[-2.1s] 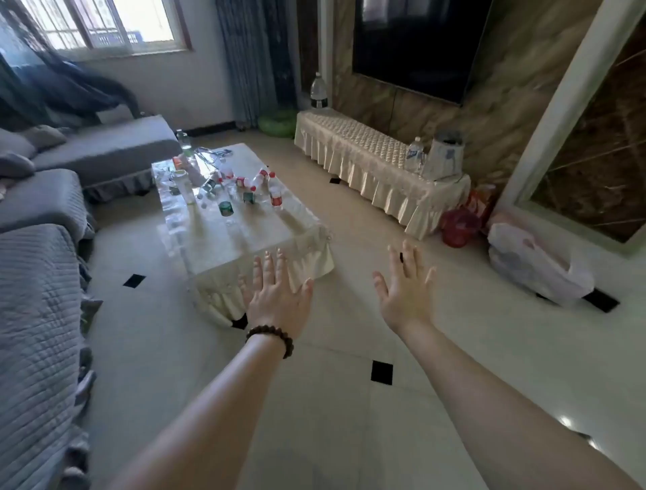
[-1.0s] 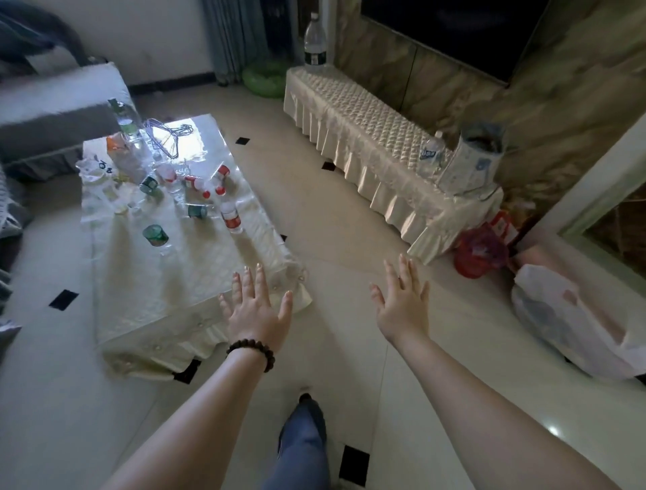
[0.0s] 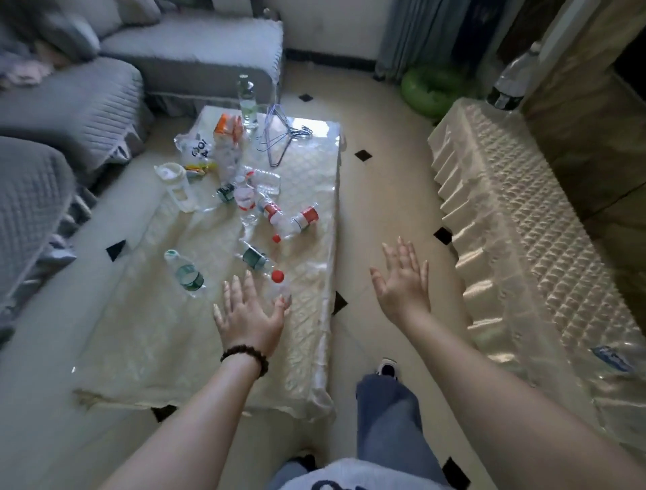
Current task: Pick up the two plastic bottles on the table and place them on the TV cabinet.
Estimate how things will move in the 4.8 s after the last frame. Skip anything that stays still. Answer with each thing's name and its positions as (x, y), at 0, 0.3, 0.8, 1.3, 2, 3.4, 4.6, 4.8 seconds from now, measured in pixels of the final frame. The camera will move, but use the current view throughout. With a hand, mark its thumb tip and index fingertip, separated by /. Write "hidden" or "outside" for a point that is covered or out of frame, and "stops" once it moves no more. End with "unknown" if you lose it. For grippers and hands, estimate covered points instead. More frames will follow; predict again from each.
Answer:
red-capped bottle with red label: (280, 290) (280, 290) (280, 290) (280, 290) (277, 303) (275, 228) (460, 108) (467, 97)
clear bottle with green label: (255, 260) (255, 260) (255, 260) (255, 260) (255, 260) (308, 186) (502, 125) (506, 118)
left hand: (277, 294)/(243, 270) (257, 270)/(221, 261) (275, 254)/(243, 260) (294, 270)/(255, 286) (284, 285)/(259, 296) (291, 210)/(263, 222) (477, 103)/(456, 100) (483, 92)/(463, 90)
right hand: (374, 266)/(385, 242) (328, 212)/(329, 194) (300, 200)/(290, 190) (288, 225)/(277, 217) (271, 253)/(250, 263) (307, 182)/(301, 158) (500, 114)/(514, 114) (504, 106)/(518, 108)

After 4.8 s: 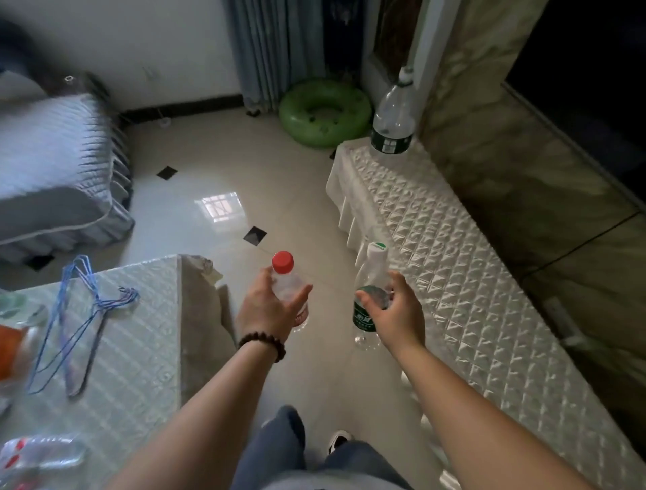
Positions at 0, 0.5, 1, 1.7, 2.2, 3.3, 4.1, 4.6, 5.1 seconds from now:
red-capped bottle with red label: (290, 288) (297, 190) (342, 154) (420, 141) (432, 160) (428, 162) (428, 162) hidden hidden
clear bottle with green label: (371, 297) (354, 215) (382, 177) (451, 169) (456, 174) (452, 172) (452, 172) hidden hidden
left hand: (310, 282)/(279, 273) (313, 187)/(294, 178) (354, 152)/(342, 142) (428, 144)/(423, 131) (437, 163)/(435, 152) (427, 123)/(423, 110) (322, 124)/(301, 115) (216, 191)/(183, 197) (149, 397)/(100, 439)
right hand: (358, 290)/(386, 271) (345, 204)/(375, 200) (377, 165)/(406, 171) (449, 160)/(469, 170) (447, 173)/(469, 176) (446, 135)/(477, 137) (363, 120)/(370, 112) (254, 162)/(248, 150) (182, 305)/(163, 287)

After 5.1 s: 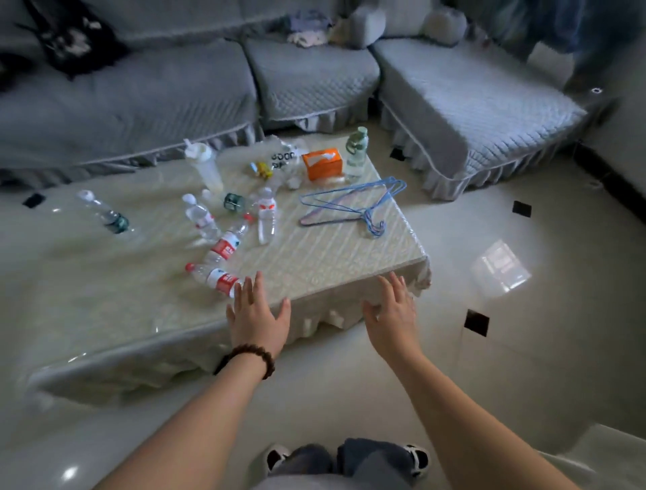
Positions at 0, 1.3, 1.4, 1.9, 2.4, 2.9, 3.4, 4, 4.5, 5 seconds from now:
red-capped bottle with red label: (216, 279) (216, 279) (216, 279) (215, 277) (224, 245) (240, 219) (230, 197) (236, 216) (252, 417) outside
white-capped bottle with red and white label: (202, 219) (202, 219) (202, 219) (202, 219) (202, 219) (206, 215) (176, 197) (164, 184) (230, 298) (356, 469)
left hand: (283, 297)/(256, 273) (154, 248)/(132, 238) (154, 252)/(134, 241) (168, 260)/(153, 246) (187, 221)/(170, 204) (210, 213)/(201, 202) (179, 192)/(170, 184) (164, 193)/(168, 174) (222, 318)/(241, 286) outside/(378, 461)
right hand: (364, 301)/(379, 277) (199, 252)/(216, 235) (194, 259)/(215, 242) (215, 281)/(224, 269) (212, 254)/(232, 244) (227, 225)/(246, 221) (216, 203)/(238, 200) (214, 222)/(243, 226) (232, 394)/(260, 426) outside

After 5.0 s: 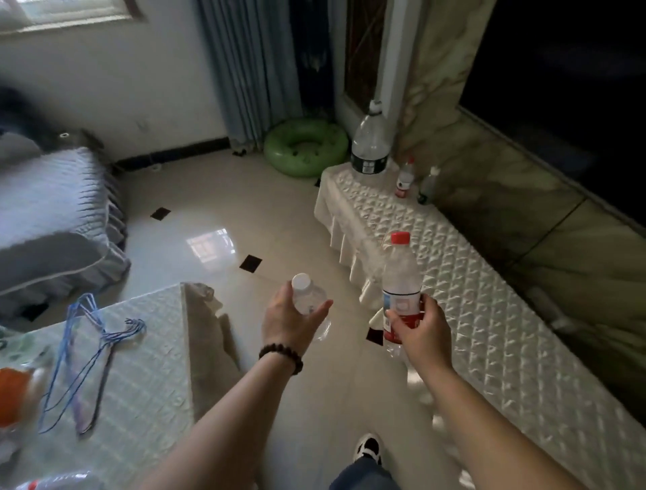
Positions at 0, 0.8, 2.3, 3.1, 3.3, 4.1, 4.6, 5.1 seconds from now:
red-capped bottle with red label: (402, 296) (447, 213) (404, 193) (399, 194) (399, 194) (399, 194) (399, 194) hidden
white-capped bottle with red and white label: (311, 304) (375, 192) (386, 178) (386, 178) (386, 178) (386, 178) (386, 178) hidden
left hand: (330, 301)/(305, 289) (393, 192)/(375, 185) (396, 179)/(386, 169) (393, 163)/(379, 157) (389, 153)/(377, 146) (325, 163)/(304, 161) (258, 242)/(229, 250) (216, 438)/(183, 479)
right hand: (386, 312)/(408, 299) (434, 219)/(451, 215) (396, 195)/(407, 187) (396, 182)/(414, 176) (404, 167)/(417, 161) (350, 161)/(355, 152) (289, 219)/(284, 206) (240, 352)/(222, 337)

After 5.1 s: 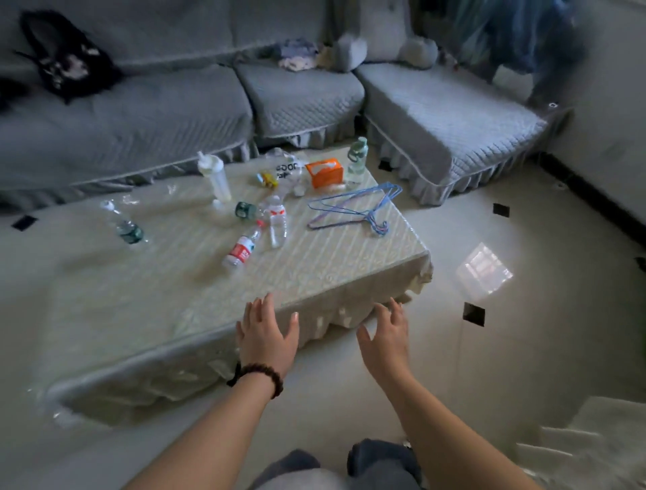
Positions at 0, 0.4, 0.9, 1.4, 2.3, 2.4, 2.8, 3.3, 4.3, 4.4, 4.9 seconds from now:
red-capped bottle with red label: (242, 250) (242, 250) (242, 250) (242, 250) (245, 239) (242, 240) (233, 218) (207, 163) (345, 239) (366, 260) (566, 427)
white-capped bottle with red and white label: (277, 221) (277, 221) (277, 221) (277, 221) (277, 221) (276, 218) (272, 206) (263, 163) (379, 289) (399, 322) outside
left hand: (292, 315)/(268, 296) (203, 316)/(177, 303) (201, 267)/(180, 260) (234, 238)/(216, 233) (254, 243)/(239, 244) (251, 243)/(237, 244) (244, 222)/(228, 223) (219, 173)/(200, 170) (341, 262)/(342, 237) (361, 286)/(365, 258) (547, 463)/(552, 426)
right hand: (360, 321)/(373, 301) (285, 312)/(289, 291) (258, 253)/(265, 239) (270, 224)/(276, 216) (263, 220)/(286, 206) (267, 221)/(289, 211) (265, 211)/(278, 205) (251, 172)/(275, 161) (358, 274)/(407, 294) (377, 302)/(426, 330) outside

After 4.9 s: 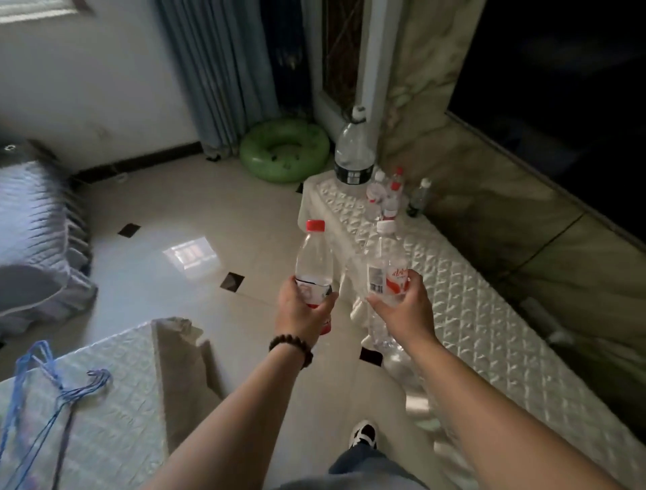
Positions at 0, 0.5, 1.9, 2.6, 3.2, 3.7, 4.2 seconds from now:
red-capped bottle with red label: (314, 276) (391, 212) (380, 213) (379, 223) stops
white-capped bottle with red and white label: (387, 284) (449, 241) (415, 215) (412, 213) (412, 213) (412, 213) hidden
left hand: (336, 295)/(314, 283) (409, 225)/(385, 217) (389, 220)/(377, 205) (391, 214)/(367, 199) (377, 183)/(354, 175) (286, 224)/(254, 223) (192, 441)/(137, 482)
right hand: (366, 294)/(398, 269) (432, 243)/(462, 230) (404, 216)/(420, 207) (406, 213)/(428, 202) (410, 179)/(419, 169) (317, 201)/(315, 187) (245, 354)/(231, 330)

